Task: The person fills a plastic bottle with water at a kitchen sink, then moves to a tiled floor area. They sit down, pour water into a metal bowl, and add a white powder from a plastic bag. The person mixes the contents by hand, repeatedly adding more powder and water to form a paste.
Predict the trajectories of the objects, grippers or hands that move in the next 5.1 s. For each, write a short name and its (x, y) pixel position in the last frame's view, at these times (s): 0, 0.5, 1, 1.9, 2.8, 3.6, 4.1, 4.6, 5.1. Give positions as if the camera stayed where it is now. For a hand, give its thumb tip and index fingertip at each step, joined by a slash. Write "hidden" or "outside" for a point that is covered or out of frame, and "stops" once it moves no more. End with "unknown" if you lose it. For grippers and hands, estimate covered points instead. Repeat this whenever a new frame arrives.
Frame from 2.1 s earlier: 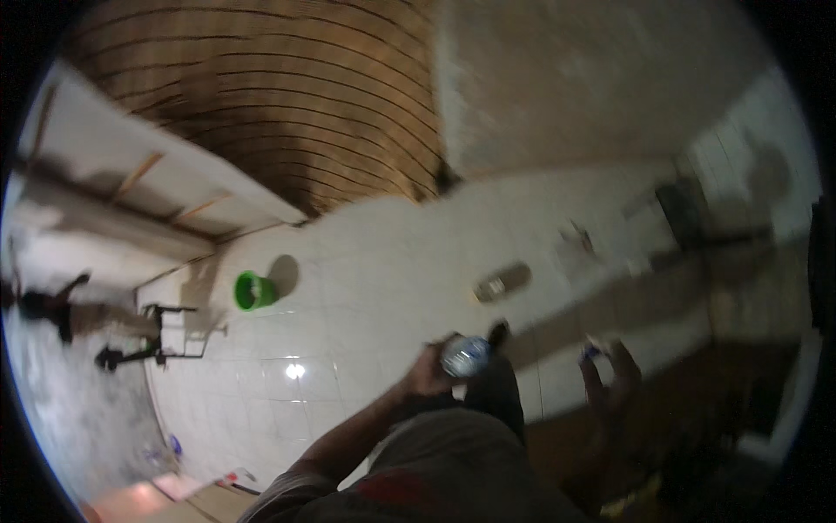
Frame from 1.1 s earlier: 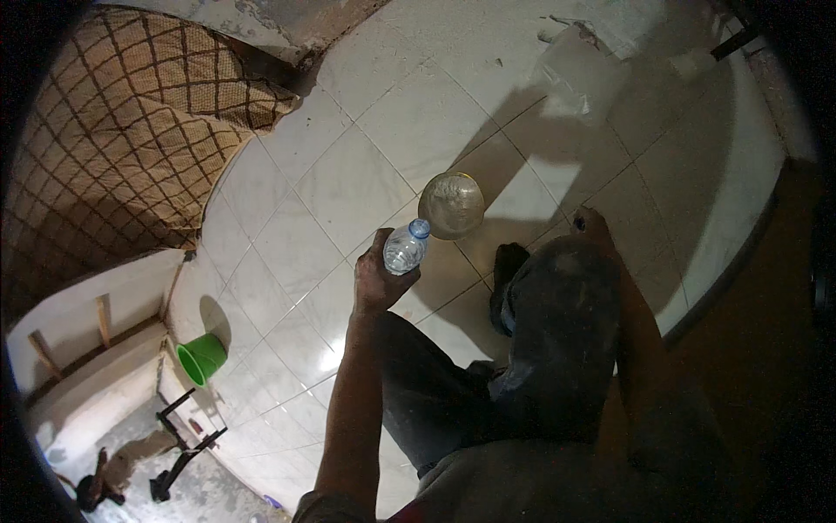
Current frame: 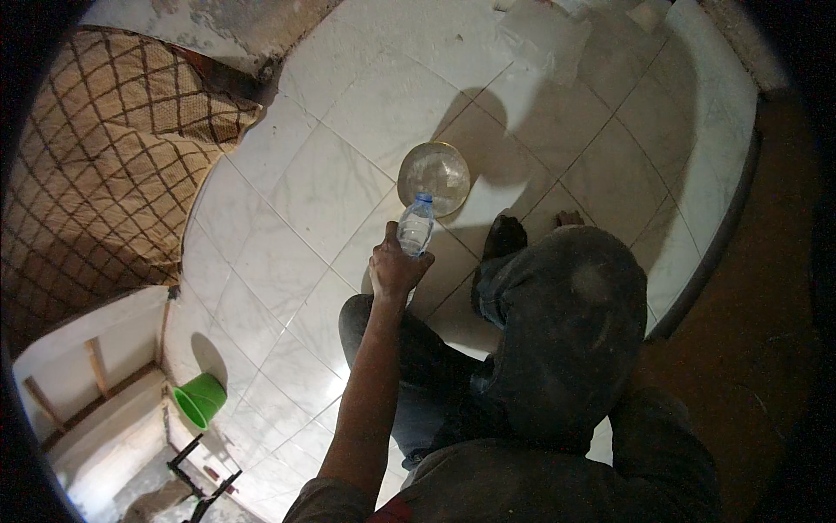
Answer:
clear plastic water bottle: (415, 229) (414, 225) (412, 227) (406, 229) (336, 237) (334, 220) stops
round yellow metal tin: (434, 180) (434, 180) (434, 180) (434, 180) (452, 184) (479, 176) (457, 188) stops
left hand: (426, 258)/(399, 231) (427, 258)/(401, 231) (428, 261)/(400, 233) (429, 262)/(401, 235) (392, 239)/(356, 225) (457, 220)/(416, 209) stops
right hand: (537, 240)/(541, 236) (532, 243)/(536, 238) (529, 244)/(533, 240) (526, 244)/(530, 241) (441, 183)/(435, 176) (466, 195)/(468, 190) (456, 195)/(458, 187) stops

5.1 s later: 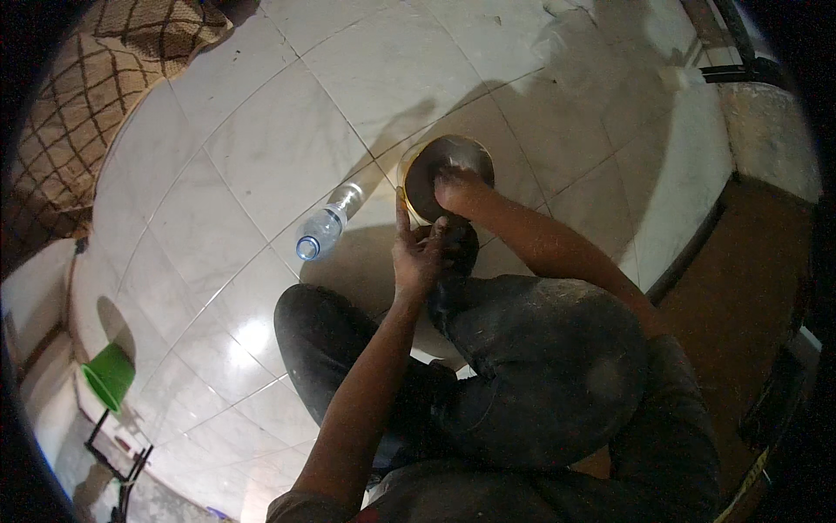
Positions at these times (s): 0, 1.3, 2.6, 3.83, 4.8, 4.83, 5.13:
round yellow metal tin: (447, 180) (451, 180) (451, 180) (448, 184) (447, 189) (452, 189) (460, 193)
left hand: (446, 220)/(395, 194) (448, 220)/(400, 194) (445, 222)/(399, 192) (442, 226)/(403, 196) (449, 237)/(409, 203) (449, 237)/(410, 203) (456, 242)/(417, 202)
right hand: (437, 192)/(437, 184) (439, 183)/(434, 170) (429, 201)/(429, 189) (434, 202)/(436, 195) (436, 207)/(438, 202) (435, 213)/(438, 209) (448, 184)/(454, 173)

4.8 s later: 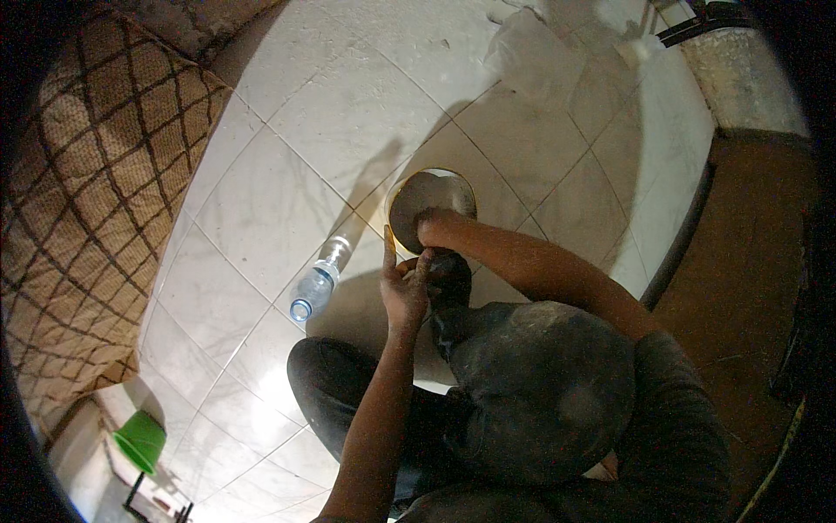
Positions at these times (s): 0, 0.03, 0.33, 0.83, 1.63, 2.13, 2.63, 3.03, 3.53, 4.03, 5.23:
round yellow metal tin: (431, 212) (436, 211) (444, 212) (443, 217) (440, 218) (428, 238) (439, 253) (438, 245) (436, 224) (434, 222) (423, 191)
left hand: (434, 252)/(393, 230) (435, 252)/(393, 231) (442, 255)/(399, 228) (437, 266)/(397, 233) (430, 272)/(394, 231) (416, 287)/(381, 250) (429, 301)/(391, 262) (430, 300)/(392, 261) (428, 271)/(389, 238) (423, 264)/(386, 236) (406, 218)/(374, 209)
right hand: (426, 233)/(429, 228) (427, 238)/(430, 235) (430, 206)/(434, 196) (435, 218)/(437, 212) (415, 224)/(413, 221) (417, 248)/(420, 242) (434, 243)/(443, 223) (409, 240)/(408, 228) (421, 203)/(419, 195) (419, 223)/(421, 215) (397, 210)/(390, 201)

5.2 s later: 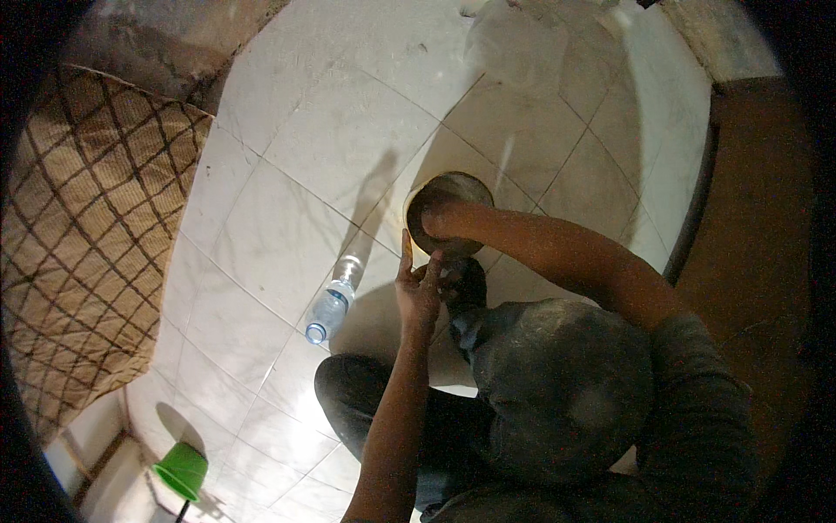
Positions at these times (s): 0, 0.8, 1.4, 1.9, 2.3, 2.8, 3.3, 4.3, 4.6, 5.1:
round yellow metal tin: (448, 216) (478, 159) (490, 155) (501, 161) (510, 148) (490, 134) (487, 135) stops
left hand: (441, 255)/(404, 236) (480, 170)/(449, 167) (494, 158)/(458, 151) (496, 168)/(459, 161) (506, 160)/(468, 147) (495, 160)/(457, 152) (488, 162)/(449, 151) stops
right hand: (419, 226)/(410, 214) (469, 169)/(472, 162) (477, 168)/(476, 157) (482, 171)/(479, 162) (488, 173)/(485, 160) (482, 160)/(477, 143) (467, 137)/(467, 129) (456, 154)/(451, 152) (454, 137)/(452, 133) (469, 155)/(462, 152)

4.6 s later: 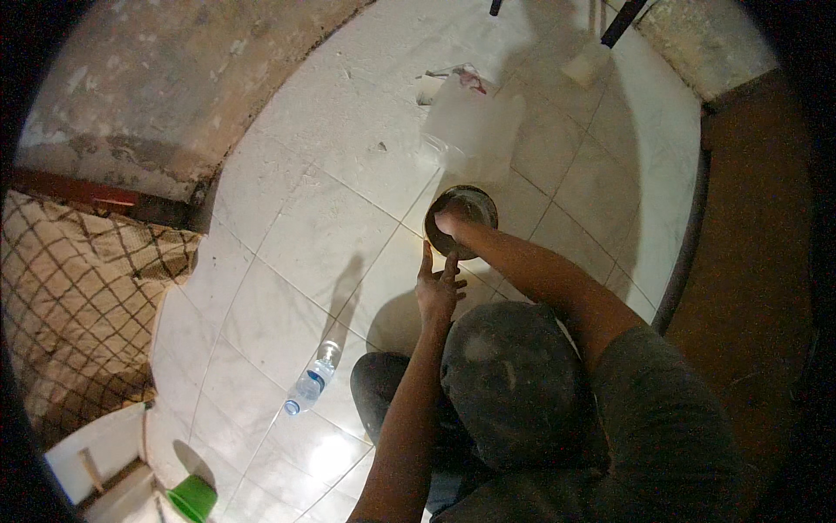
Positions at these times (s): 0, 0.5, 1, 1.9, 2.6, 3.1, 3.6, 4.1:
round yellow metal tin: (461, 222) (453, 222) (466, 218) (461, 215) (463, 197) (459, 199) (417, 237) (455, 220)
small plastic bag of white powder: (587, 64) (587, 64) (587, 64) (587, 64) (587, 64) (587, 64) (587, 64) (574, 16)
left hand: (456, 254)/(424, 247) (452, 255)/(419, 247) (463, 249)/(431, 243) (460, 241)/(424, 236) (459, 218)/(427, 220) (454, 217)/(428, 225) (533, 46)/(514, 23) (592, 47)/(558, 18)
right hand: (434, 224)/(435, 218) (445, 242)/(442, 238) (447, 227)/(451, 210) (453, 232)/(449, 222) (453, 205)/(445, 195) (433, 211)/(424, 210) (393, 262)/(384, 252) (442, 247)/(438, 248)

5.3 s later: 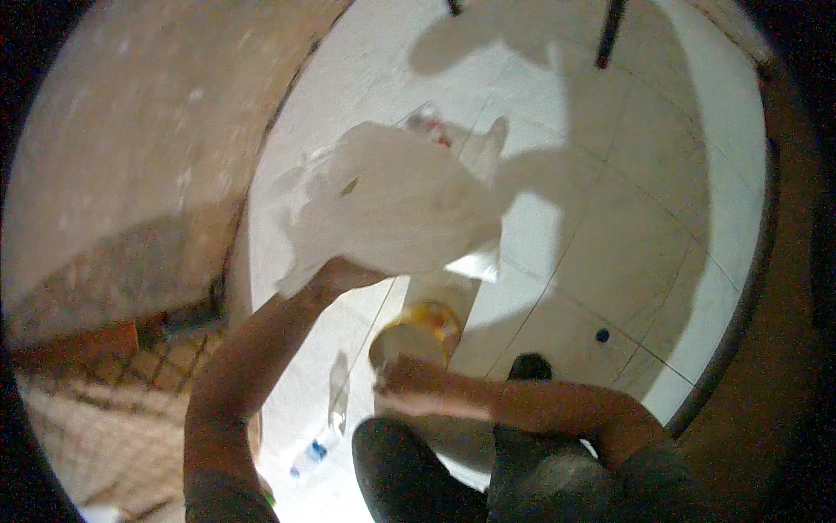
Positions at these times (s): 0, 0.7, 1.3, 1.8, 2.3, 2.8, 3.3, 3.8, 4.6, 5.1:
round yellow metal tin: (414, 343) (417, 346) (427, 335) (453, 343) (470, 351) (482, 362) (492, 371) (504, 381) stops
small plastic bag of white powder: (398, 203) (412, 404) (428, 396) (436, 405) (450, 415) (459, 420) (467, 426) (475, 429) (483, 430) (487, 429)
left hand: (379, 160)/(418, 146) (411, 420)/(405, 384) (428, 432)/(417, 382) (446, 442)/(430, 386) (461, 453)/(454, 398) (476, 457)/(465, 406) (485, 462)/(478, 414) (495, 463)/(482, 416) (500, 465)/(489, 415) (503, 465)/(494, 411)
right hand: (390, 399)/(394, 392) (421, 342)/(408, 328) (445, 329)/(425, 315) (471, 340)/(454, 325) (487, 349)/(471, 331) (500, 361)/(484, 345) (512, 368)/(501, 356) (527, 384)/(522, 373) (539, 378)/(529, 366) (540, 377)/(532, 366)

